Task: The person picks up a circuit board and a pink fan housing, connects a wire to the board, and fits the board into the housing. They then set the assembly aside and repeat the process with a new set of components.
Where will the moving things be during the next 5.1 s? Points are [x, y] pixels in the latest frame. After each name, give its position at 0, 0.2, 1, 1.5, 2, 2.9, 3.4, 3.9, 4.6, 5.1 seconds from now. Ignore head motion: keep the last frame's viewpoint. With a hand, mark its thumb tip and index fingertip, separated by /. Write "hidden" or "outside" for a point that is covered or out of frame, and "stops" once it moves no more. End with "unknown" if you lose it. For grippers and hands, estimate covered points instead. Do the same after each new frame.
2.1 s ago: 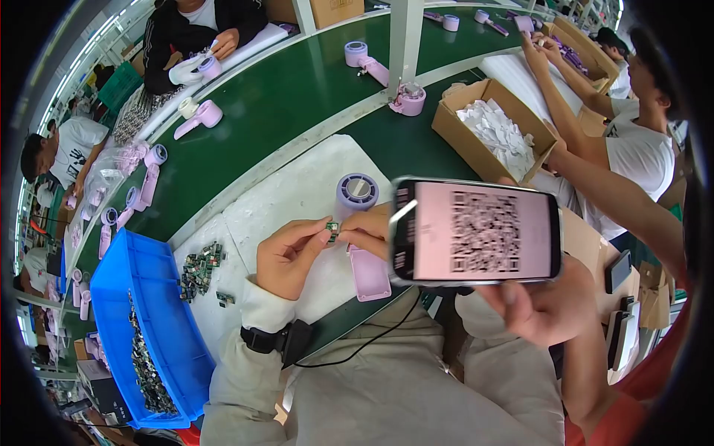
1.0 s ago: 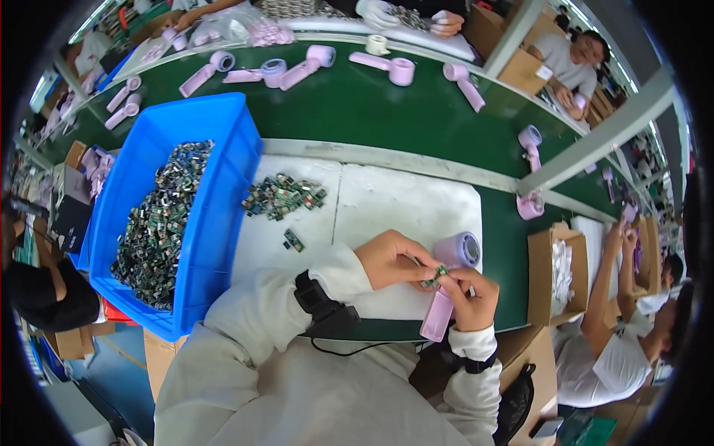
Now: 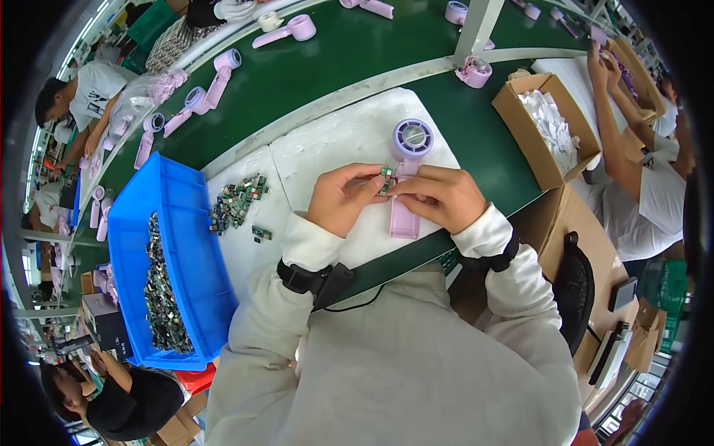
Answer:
pink fan housing: [408, 176] [415, 181] [417, 179] [431, 180] [456, 176] [512, 151] [389, 28] [421, 15] stops
small green circuit board: [387, 180] [389, 183] [406, 176] [422, 178] [459, 168] [520, 169] [372, 21] [398, 16] stops
white fan head: [269, 21] [269, 21] [269, 21] [269, 21] [269, 21] [269, 21] [269, 21] outside [446, 91] [446, 91]
left hand: [380, 181]/[386, 169] [381, 187]/[388, 174] [379, 182]/[386, 166] [380, 186]/[388, 168] [392, 184]/[404, 158] [414, 191]/[413, 132] [342, 37]/[334, 30] [335, 7]/outside [419, 83]/[406, 53] [315, 51]/[299, 42]
right hand: [409, 200]/[397, 188] [409, 196]/[404, 186] [406, 184]/[404, 174] [411, 183]/[409, 172] [409, 176]/[409, 171] [438, 139]/[425, 131] [427, 162]/[434, 143] [415, 197]/[414, 175] [411, 192]/[411, 174] [416, 183]/[415, 169]

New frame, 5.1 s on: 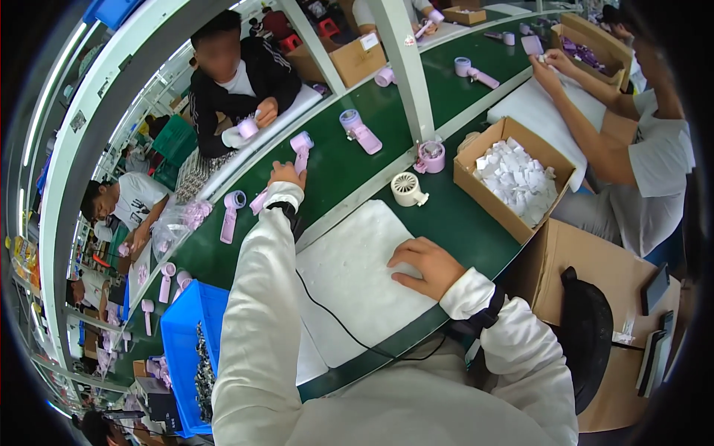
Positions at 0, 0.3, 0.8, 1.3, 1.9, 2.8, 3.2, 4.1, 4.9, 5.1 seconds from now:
pink fan housing: [301, 151] [300, 161] [354, 269] [338, 305] [329, 314] [358, 292] [358, 290] [374, 289] [374, 287] [380, 286]
small green circuit board: [281, 339] [281, 339] [281, 339] [281, 339] [281, 339] [361, 292] [361, 289] [369, 292] stops
left hand: [304, 174]/[291, 169] [300, 172]/[291, 176] [350, 304]/[349, 320] [359, 335]/[356, 347] [292, 339]/[286, 337] [349, 284]/[362, 279] [360, 297]/[363, 275] [364, 297]/[370, 283] [359, 292]/[362, 275] [363, 295]/[367, 277]
right hand: [398, 278]/[395, 266] [393, 280]/[389, 271] [389, 280]/[377, 259] [361, 302]/[349, 296] [359, 309]/[355, 302] [381, 290]/[375, 283] [379, 288]/[374, 280] [387, 291]/[381, 281] [384, 287]/[381, 278] [385, 281]/[381, 272]

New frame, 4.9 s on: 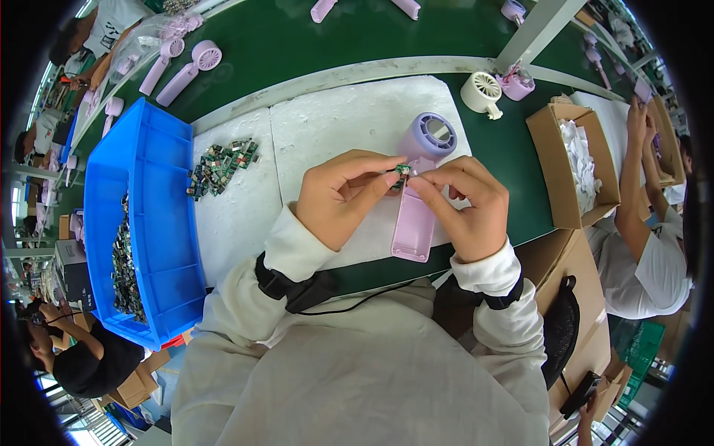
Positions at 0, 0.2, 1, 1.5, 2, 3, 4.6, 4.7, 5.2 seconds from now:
pink fan housing: [421, 185] [427, 189] [432, 184] [429, 196] [465, 212] outside stops
small green circuit board: [400, 176] [406, 181] [419, 180] [405, 189] [424, 218] hidden outside stops
pink fan housing: [324, 9] [324, 9] [324, 9] [324, 9] [324, 9] outside [403, 254] [403, 256] [406, 248]
left hand: [387, 180]/[402, 160] [391, 186]/[407, 165] [397, 198]/[416, 173] [407, 206]/[408, 148] [421, 214]/[408, 140] [385, 7]/outside [393, 210]/[378, 205] [394, 211]/[378, 205] [311, 139]/[290, 128]
right hand: [422, 189]/[424, 175] [426, 182]/[428, 169] [420, 194]/[426, 187] [423, 188]/[428, 176] [435, 171]/[431, 162] [447, 154]/[448, 147] [406, 218]/[406, 203] [405, 221]/[407, 207] [411, 215]/[411, 204]

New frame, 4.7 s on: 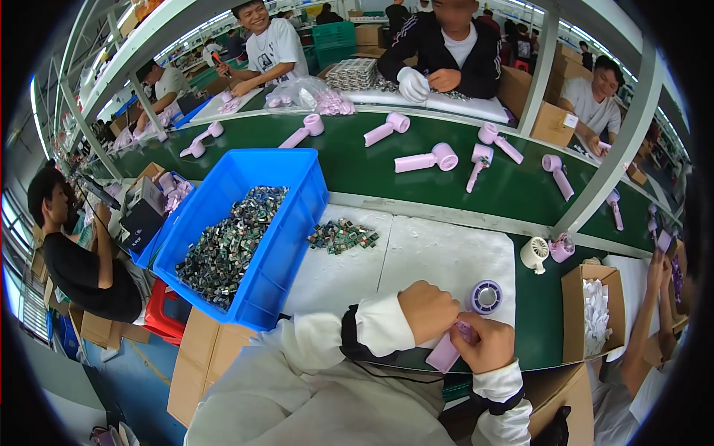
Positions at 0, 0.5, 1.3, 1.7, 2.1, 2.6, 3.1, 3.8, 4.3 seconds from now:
pink fan housing: [464, 329] [468, 326] [482, 314] [481, 316] [478, 318] [484, 300] [493, 308] stops
small green circuit board: hidden hidden hidden [430, 286] [415, 279] [453, 294] [455, 312] [461, 313] [452, 318]
left hand: [449, 320]/[439, 313] [416, 249]/[404, 235] [375, 244]/[375, 237] [425, 287]/[430, 283] [403, 282]/[412, 277] [445, 299]/[457, 289] [450, 310]/[460, 301] [449, 315]/[465, 305] [440, 317]/[456, 310]
right hand: [454, 330]/[459, 320] [459, 328]/[462, 319] [474, 316]/[476, 312] [478, 316]/[477, 312] [477, 319]/[478, 313] [466, 315]/[472, 309] [468, 321]/[474, 315] [469, 325]/[475, 320] [463, 329]/[469, 321]

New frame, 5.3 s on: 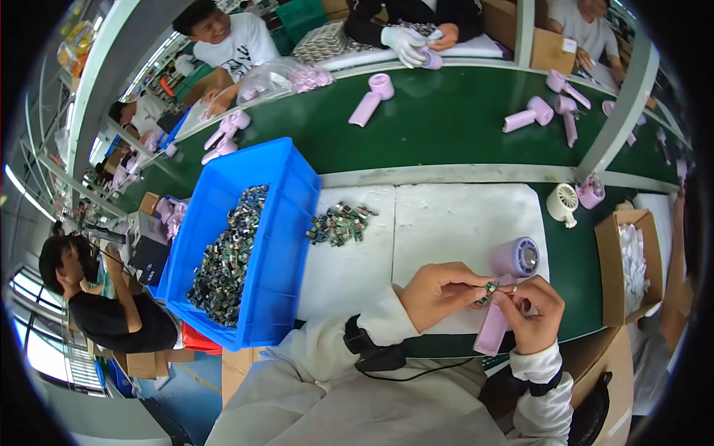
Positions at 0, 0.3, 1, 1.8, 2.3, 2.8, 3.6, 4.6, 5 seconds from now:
pink fan housing: [504, 294] [504, 289] [508, 286] [513, 293] [513, 293] [514, 293] [515, 292] [477, 228] [375, 105]
small green circuit board: [488, 293] [487, 289] [508, 285] [515, 295] [511, 296] [514, 297] [524, 292] [439, 239] [415, 158]
left hand: [475, 296]/[490, 285] [479, 290]/[489, 279] [468, 288]/[482, 272] [472, 295]/[484, 278] [470, 294]/[481, 277] [471, 295]/[484, 279] [468, 296]/[486, 280] [454, 213]/[466, 198] [411, 102]/[396, 97]

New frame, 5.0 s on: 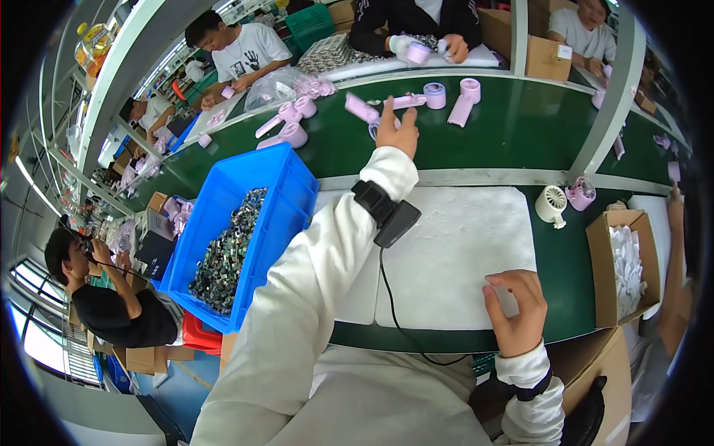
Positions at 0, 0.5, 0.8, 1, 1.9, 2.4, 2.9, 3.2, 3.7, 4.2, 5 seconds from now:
pink fan housing: [367, 115] [394, 116] stops
small green circuit board: [398, 161] [380, 102] stops
pink fan housing: [464, 100] [470, 93] [488, 105] [508, 145] [475, 274] [474, 301] [476, 300] [494, 287] [495, 282] [492, 286] [493, 288]
small green circuit board: hidden hidden hidden hidden hidden hidden hidden [410, 220] [455, 254] [462, 271] [465, 282]
left hand: [408, 112]/[394, 108] [475, 125]/[460, 111] [480, 116]/[476, 123] [489, 154]/[491, 172] [456, 297]/[454, 294] [432, 310]/[431, 303] [363, 221]/[365, 210] [407, 220]/[411, 212] [442, 259]/[453, 251] [446, 281]/[454, 271] [455, 284]/[468, 274]
right hand: [491, 291]/[493, 284] [485, 295]/[486, 289] [487, 298]/[487, 291] [499, 285]/[503, 266] [469, 286]/[466, 273] [466, 302]/[469, 297] [467, 301]/[469, 295] [481, 286]/[482, 278] [478, 286]/[478, 278] [479, 290]/[478, 283] [478, 295]/[478, 285]

